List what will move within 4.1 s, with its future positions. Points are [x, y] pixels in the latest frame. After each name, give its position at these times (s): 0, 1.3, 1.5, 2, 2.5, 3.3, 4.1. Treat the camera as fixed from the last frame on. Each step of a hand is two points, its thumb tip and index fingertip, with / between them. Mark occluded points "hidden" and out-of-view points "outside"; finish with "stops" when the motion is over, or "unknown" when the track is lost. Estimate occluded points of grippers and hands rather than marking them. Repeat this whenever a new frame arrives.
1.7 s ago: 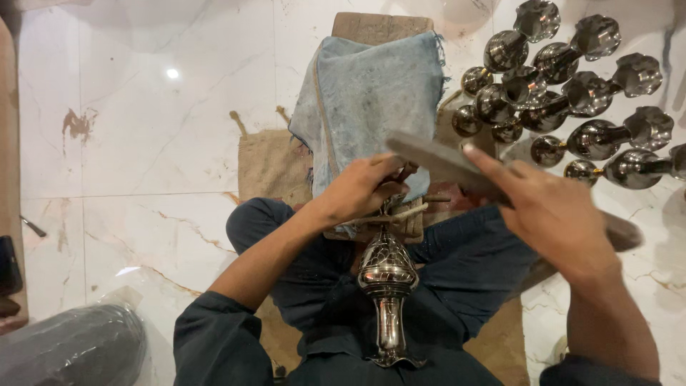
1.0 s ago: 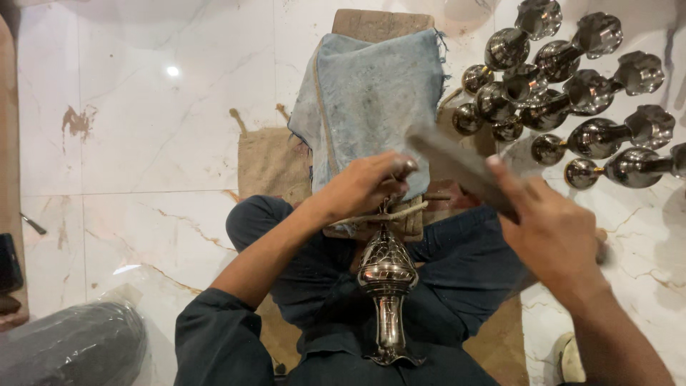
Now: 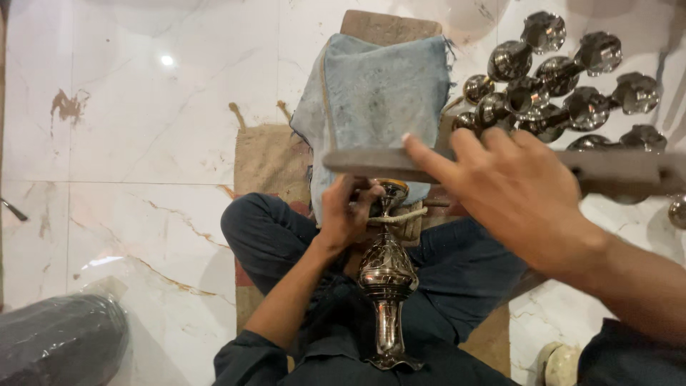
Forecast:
flat wooden striking stick: [509, 169] [468, 252] [566, 174] [522, 189] [503, 190] [438, 132] [446, 243]
small metal chisel: [357, 191] [394, 183] [393, 180] [397, 175] [398, 189] [345, 197] [370, 176]
left hand: [378, 188]/[371, 177] [405, 196]/[408, 164] [401, 195]/[405, 169] [405, 190]/[403, 167] [402, 203]/[410, 177] [366, 192]/[353, 179] [371, 187]/[379, 167]
right hand: [447, 184]/[409, 133] [439, 269]/[469, 220] [484, 214]/[528, 167] [486, 190]/[470, 129] [491, 203]/[494, 149] [416, 170]/[413, 107] [424, 277]/[428, 225]

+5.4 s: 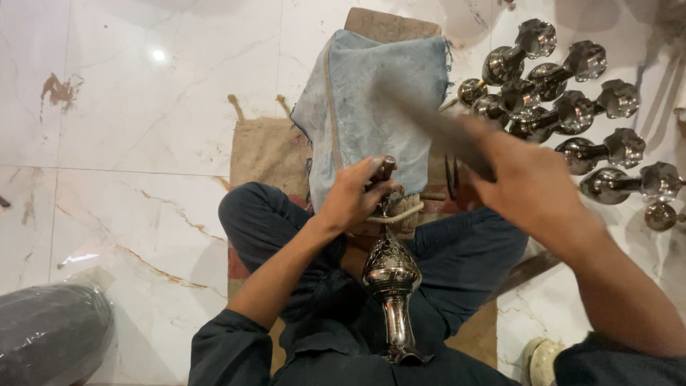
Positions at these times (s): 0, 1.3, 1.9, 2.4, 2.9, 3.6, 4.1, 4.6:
flat wooden striking stick: [472, 150] [447, 267] [444, 283] stops
small metal chisel: [383, 173] [367, 214] [358, 187] [355, 194] [339, 192] [363, 195] [368, 177] [363, 205]
engraved metal vase: [391, 271] [391, 271] [442, 258] [546, 169] stops
engraved metal vase: hidden hidden outside outside outside [663, 250] [451, 253] [386, 245]
left hand: [395, 184]/[389, 163] [362, 222]/[373, 205] [359, 195]/[364, 188] [356, 203]/[360, 194] [347, 196]/[345, 187] [362, 205]/[370, 193] [375, 184]/[372, 176] [364, 211]/[371, 201]
right hand: [473, 171]/[459, 116] [432, 279]/[458, 241] [439, 288]/[465, 266] [548, 153]/[565, 151] outside outside [519, 269]/[530, 276] [399, 323]/[395, 305]

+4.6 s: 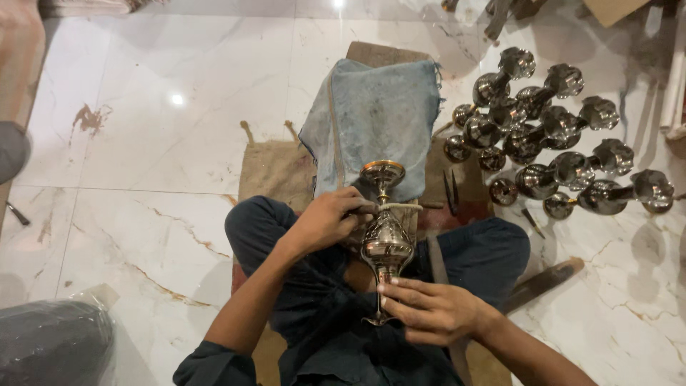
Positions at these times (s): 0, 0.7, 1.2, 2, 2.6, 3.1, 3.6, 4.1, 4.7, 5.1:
flat wooden striking stick: [438, 268] [438, 268] [466, 270] [502, 151] [481, 162] [454, 109] [486, 176] [497, 188] [456, 252] [440, 259]
small metal chisel: [364, 209] [375, 147] [404, 170] [403, 170] [396, 180] [348, 183] [377, 180] [423, 183] [369, 172] [406, 160]
engraved metal vase: [386, 243] [393, 241] [390, 251] [390, 251] [390, 251] [390, 251] [390, 251] [390, 251] [389, 254] [384, 260]
left hand: [365, 215]/[372, 206] [372, 159]/[379, 142] [409, 182]/[415, 157] [403, 185]/[411, 164] [401, 191]/[404, 172] [368, 185]/[357, 171] [387, 187]/[384, 176] [412, 198]/[425, 177] [372, 187]/[377, 169] [404, 180]/[413, 159]
right hand: [402, 326]/[398, 309] [437, 314]/[449, 295] [458, 295]/[476, 255] [479, 184]/[500, 139] [478, 198]/[467, 153] [439, 147]/[449, 104] [478, 180]/[450, 143] [484, 206]/[507, 186] [423, 285]/[442, 243] [415, 290]/[427, 253]

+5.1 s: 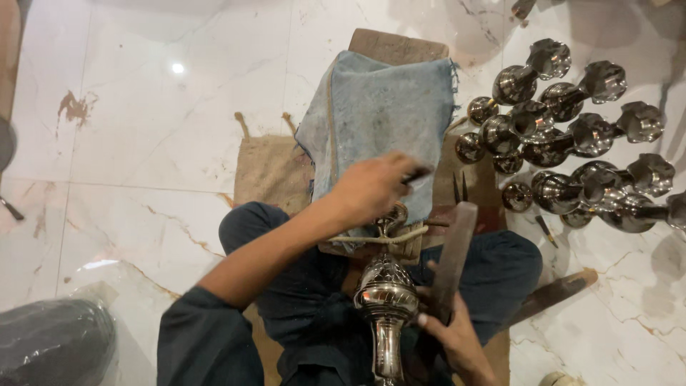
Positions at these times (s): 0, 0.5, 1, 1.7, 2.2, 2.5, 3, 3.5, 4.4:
flat wooden striking stick: [447, 281] [554, 158] [507, 196] [473, 187] [386, 130] [470, 174] [459, 263] [463, 272] [490, 175]
small metal chisel: [415, 175] [390, 192] [392, 186] [382, 199] [346, 207] [354, 206] [377, 187] [391, 186] [376, 189]
left hand: [411, 198]/[423, 174] [400, 209]/[399, 182] [403, 203]/[402, 178] [394, 209]/[389, 194] [365, 204]/[354, 192] [374, 202]/[367, 197] [377, 204]/[387, 183] [402, 199]/[400, 169] [392, 202]/[388, 178]
right hand: [418, 313]/[432, 267] [488, 206]/[520, 158] [495, 200]/[487, 151] [485, 213]/[459, 160] [411, 172]/[391, 115] [451, 185]/[409, 142] [433, 300]/[441, 250] [436, 295]/[450, 258] [493, 189]/[463, 133]

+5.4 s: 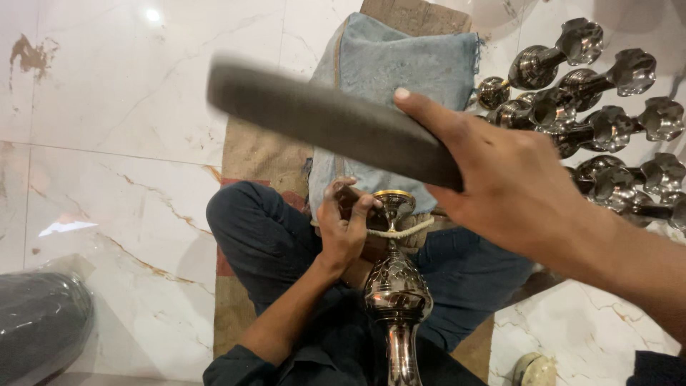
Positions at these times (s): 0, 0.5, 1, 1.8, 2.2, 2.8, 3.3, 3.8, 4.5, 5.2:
flat wooden striking stick: [413, 148] [462, 205] [446, 278] [537, 197] [505, 199] [508, 216] [423, 284] stops
small metal chisel: [348, 197] [347, 188] [438, 187] [388, 184] [401, 197] [331, 185] [366, 232] [361, 209] [356, 208] [351, 200]
engraved metal vase: [397, 291] [397, 291] [398, 291] [399, 296] [399, 296] [399, 296] [393, 296] [527, 231] [528, 159] [523, 155]
left hand: [369, 197]/[358, 185] [363, 191]/[361, 174] [423, 189]/[440, 180] [404, 202]/[402, 177] [403, 210]/[407, 190] [354, 191]/[353, 177] [358, 241]/[370, 228] [371, 213]/[369, 205] [364, 214]/[363, 207] [362, 208]/[356, 199]
right hand: [435, 189]/[407, 120] [462, 248]/[462, 195] [434, 312]/[427, 264] [511, 195]/[492, 137] [513, 224]/[491, 165] [486, 255]/[522, 212] [369, 338]/[396, 329] [520, 238]/[540, 227] [535, 159]/[554, 152] unknown

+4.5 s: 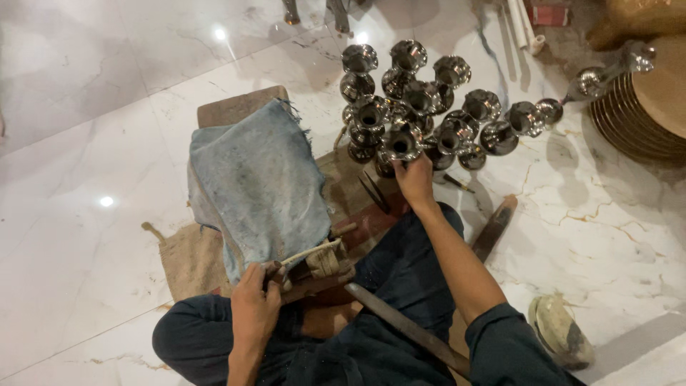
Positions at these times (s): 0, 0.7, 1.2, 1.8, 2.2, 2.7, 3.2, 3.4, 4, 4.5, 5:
flat wooden striking stick: [413, 330] [413, 330] [413, 330] [413, 330] [413, 330] [413, 330] [413, 330] [413, 330] [413, 330] [390, 305] [455, 254]
small metal chisel: [269, 271] [268, 267] [268, 271] [274, 261] [264, 255] [265, 269] [278, 273] [273, 267] [254, 232] [220, 224] [288, 211]
engraved metal vase: [590, 81] [590, 81] [586, 82] [568, 204] [340, 288] [305, 306] [324, 303] [323, 302] [315, 308] stops
left hand: [278, 273]/[276, 267] [279, 268]/[273, 263] [276, 271]/[273, 265] [282, 262]/[280, 253] [275, 255]/[273, 249] [272, 270]/[275, 260] [283, 282]/[289, 264] [278, 270]/[280, 254] [260, 241]/[255, 230] [245, 226]/[236, 220] [299, 227]/[289, 193]

